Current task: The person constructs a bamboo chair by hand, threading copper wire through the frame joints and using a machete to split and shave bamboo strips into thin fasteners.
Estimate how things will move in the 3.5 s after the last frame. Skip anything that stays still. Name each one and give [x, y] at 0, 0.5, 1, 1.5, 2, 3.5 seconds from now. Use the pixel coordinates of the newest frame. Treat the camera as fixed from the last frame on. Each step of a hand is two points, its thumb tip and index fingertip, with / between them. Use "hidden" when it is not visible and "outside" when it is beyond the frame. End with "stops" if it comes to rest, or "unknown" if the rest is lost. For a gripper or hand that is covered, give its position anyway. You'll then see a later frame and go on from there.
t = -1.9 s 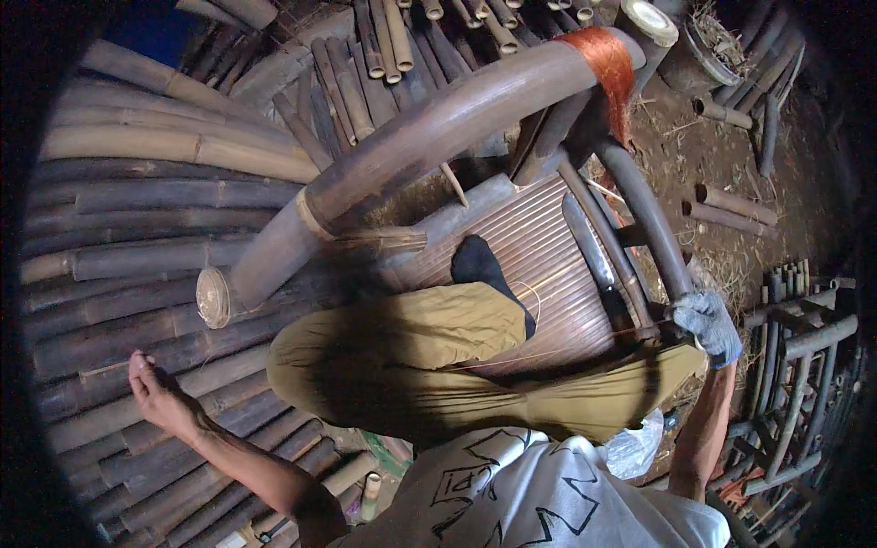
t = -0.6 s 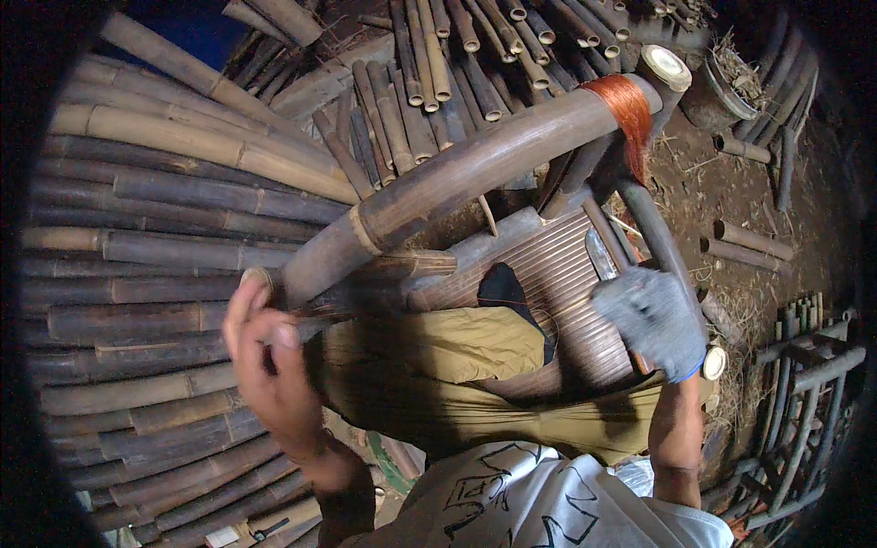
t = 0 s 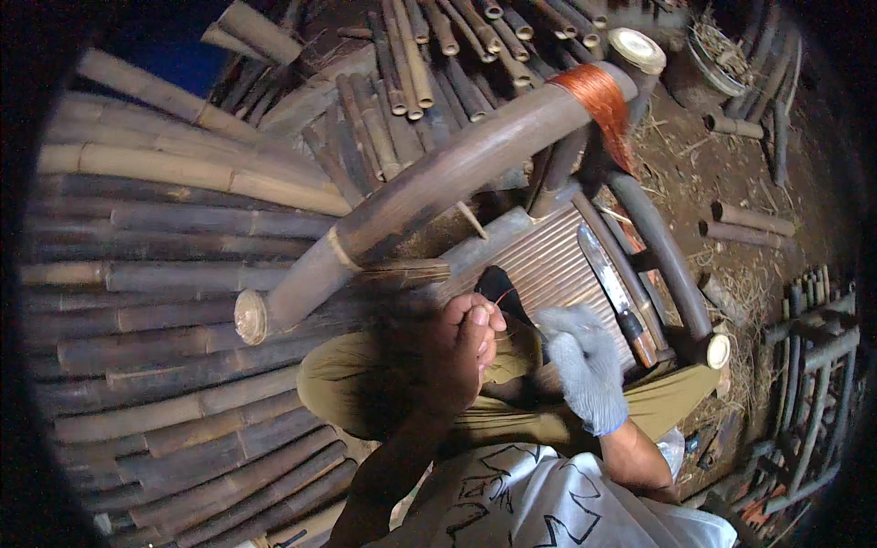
thin copper wire strand: [504, 296] [506, 311] [523, 349] [511, 347] [515, 348] [562, 340]
left hand: [480, 309]/[490, 312] [497, 324]/[507, 327] [513, 307]/[522, 308] [505, 299]/[516, 297] [512, 296]/[522, 291] [549, 334]/[556, 334]
right hand: [544, 343]/[542, 320] [541, 317]/[539, 318] [535, 378]/[546, 380] [511, 387]/[526, 393] [515, 388]/[529, 396] [588, 351]/[555, 300]

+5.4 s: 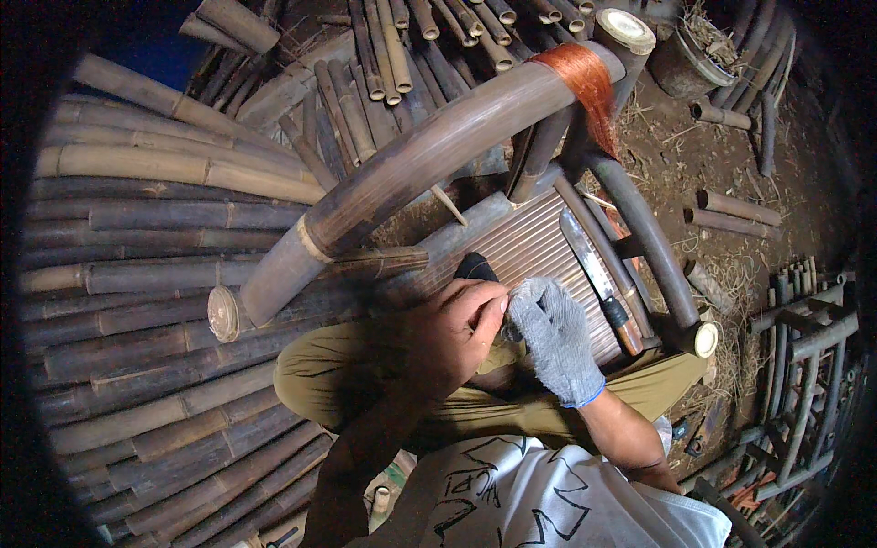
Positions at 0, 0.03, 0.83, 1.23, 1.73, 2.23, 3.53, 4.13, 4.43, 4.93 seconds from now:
thin copper wire strand: [510, 292] [510, 292] [501, 295] [509, 313] [481, 308] [419, 283] [440, 322] [466, 255] [471, 238] [470, 236]
left hand: [499, 299]/[495, 288] [499, 297]/[496, 288] [491, 298]/[494, 301] [501, 317]/[498, 314] [421, 277]/[433, 259] [154, 331]/[161, 330] [244, 418]/[239, 413] [425, 266]/[437, 270] [430, 218]/[423, 211] [451, 224]/[450, 218]
right hand: [515, 304]/[513, 303] [515, 305]/[513, 300] [521, 321]/[520, 300] [517, 319]/[525, 309] [507, 333]/[493, 294] [635, 244]/[633, 249] [540, 262]/[543, 266] [506, 233]/[507, 234] [502, 216]/[499, 183] [487, 224]/[478, 206]

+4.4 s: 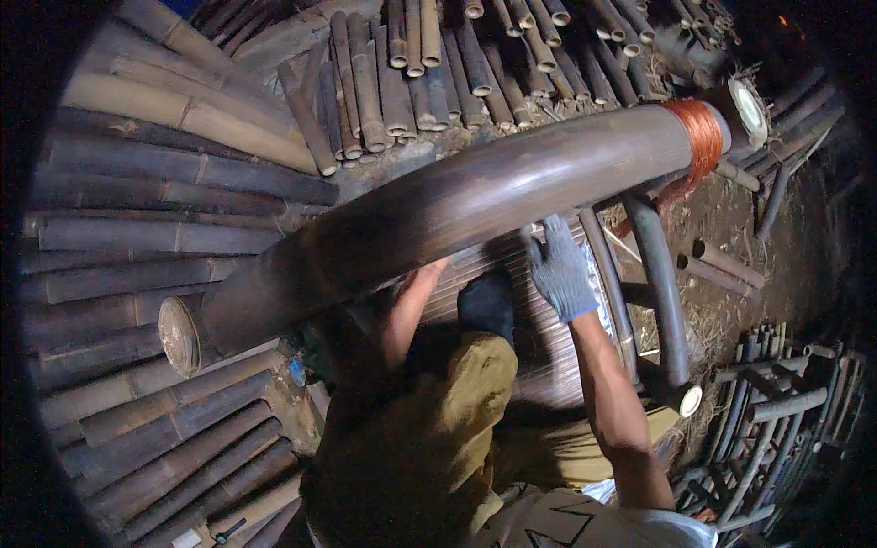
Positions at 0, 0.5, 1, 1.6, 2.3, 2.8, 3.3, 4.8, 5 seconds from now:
left hand: [441, 216]/[434, 206] [460, 226]/[459, 218] [468, 244]/[464, 246] [453, 222]/[453, 217] [470, 230]/[463, 224] [461, 254]/[457, 248] [478, 258]/[473, 251] [471, 255]/[472, 250] [464, 260]/[461, 241]
right hand: [531, 239]/[537, 202] [505, 239]/[500, 217] [522, 266]/[522, 255] [497, 216]/[499, 198] [502, 241]/[501, 250] [497, 266]/[503, 259] [489, 240]/[487, 254] [489, 250]/[492, 252] [493, 242]/[499, 242]

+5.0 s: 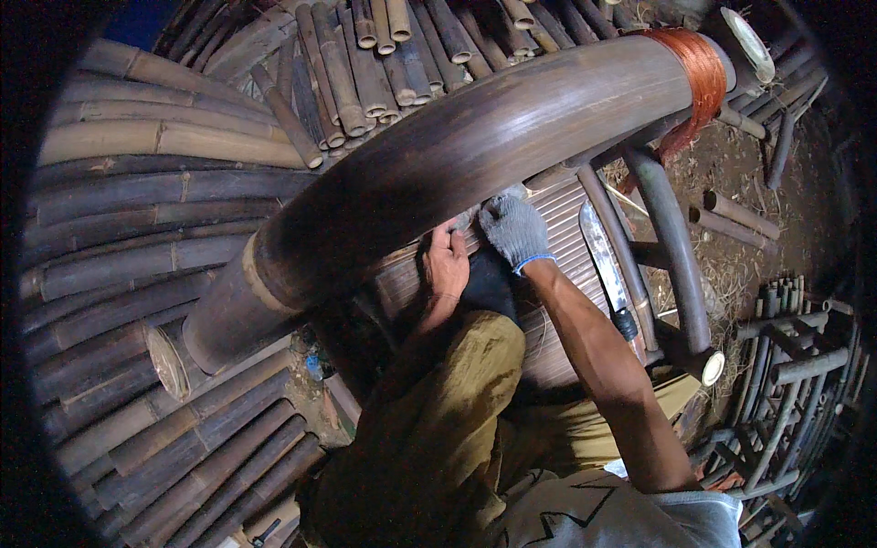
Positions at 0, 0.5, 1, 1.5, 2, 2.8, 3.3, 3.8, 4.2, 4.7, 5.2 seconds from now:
thin copper wire strand: [466, 225] [470, 224] [473, 224] [467, 220] [465, 218] [470, 221] [479, 219] [489, 216] [485, 210] [473, 233] [489, 222]
left hand: [457, 236]/[452, 217] [449, 246]/[448, 228] [470, 236]/[471, 227] [465, 229]/[464, 223] [460, 224]/[455, 221] [466, 230]/[468, 228] [471, 251]/[470, 249] [460, 221]/[455, 203] [467, 215]/[457, 199] stops
right hand: [484, 214]/[491, 213] [484, 197]/[490, 190] [480, 236]/[489, 236] [477, 225]/[475, 216] [474, 226]/[476, 223] [476, 236]/[482, 231] [484, 194]/[488, 191] [521, 211]/[518, 223] [514, 197]/[515, 211] [493, 251]/[498, 252] [518, 231]/[535, 235]

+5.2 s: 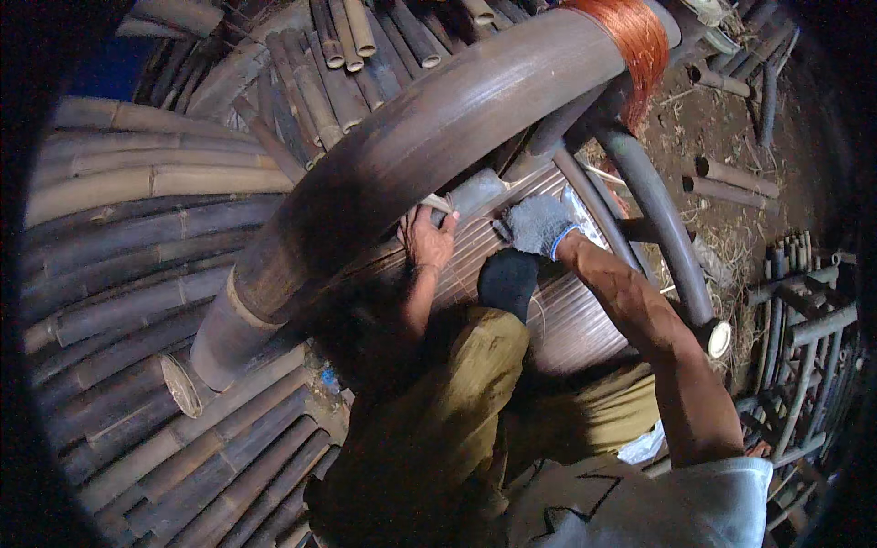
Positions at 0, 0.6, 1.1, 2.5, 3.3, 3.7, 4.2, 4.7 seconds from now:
thin copper wire strand: [473, 222] [458, 240] hidden hidden hidden hidden hidden hidden
bamboo chair: [486, 230] [486, 230] [486, 230] [486, 230] [486, 230] [493, 304] [525, 308] [527, 339]
machete: [582, 219] [582, 219] [599, 256] [592, 255] [585, 250] [609, 263] stops
left hand: [455, 217]/[437, 205] [451, 226]/[435, 204] [431, 318]/[423, 290] [408, 371]/[391, 358] [402, 362]/[387, 354] [419, 403]/[397, 402] [450, 428]/[429, 425] [457, 423]/[423, 428]
right hand: [502, 227]/[520, 228] [471, 272]/[473, 259] [601, 303]/[612, 290] [601, 302]/[617, 282] [601, 305]/[611, 282] [651, 302]/[672, 253] [685, 285]/[702, 261] [688, 269]/[695, 241]

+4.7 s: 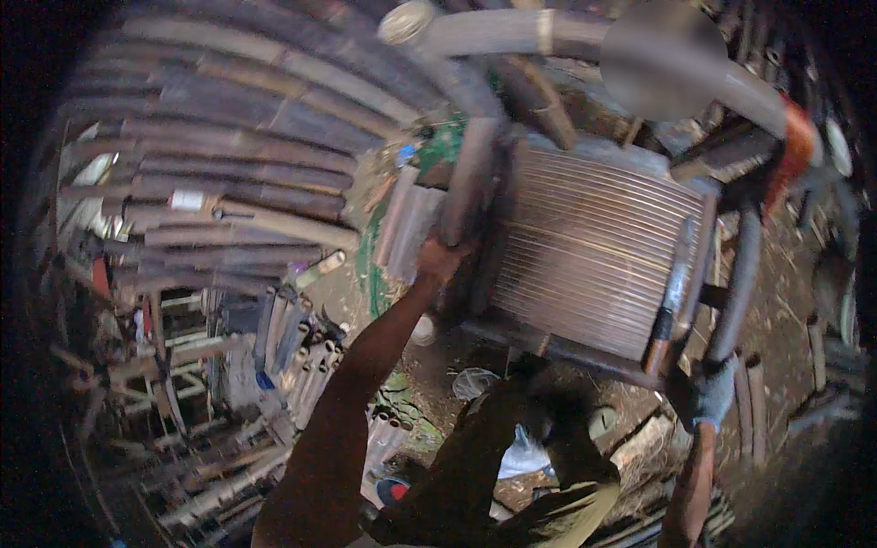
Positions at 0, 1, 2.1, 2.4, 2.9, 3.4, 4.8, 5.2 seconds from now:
bamboo chair: [603, 226] [573, 252] stops
short gray-brown bamboo tube: [406, 233] [406, 233] [406, 233] [406, 233] [416, 229] [396, 251] [353, 338] [351, 382]
short dark bamboo tube: hidden [425, 274] [452, 236] [455, 244] stops
left hand: [472, 246]/[442, 228] [396, 261]/[397, 254] [450, 269]/[435, 265] [398, 269]/[411, 261] [415, 250]/[417, 250] [401, 268]/[400, 267] [355, 321]/[330, 322] [330, 359]/[309, 345]
right hand: [702, 361]/[723, 352] [741, 329]/[764, 316] [752, 366]/[761, 362] [748, 370]/[756, 366] [749, 369]/[755, 366] [739, 352]/[747, 350] [665, 388]/[682, 365] [673, 506]/[696, 499]

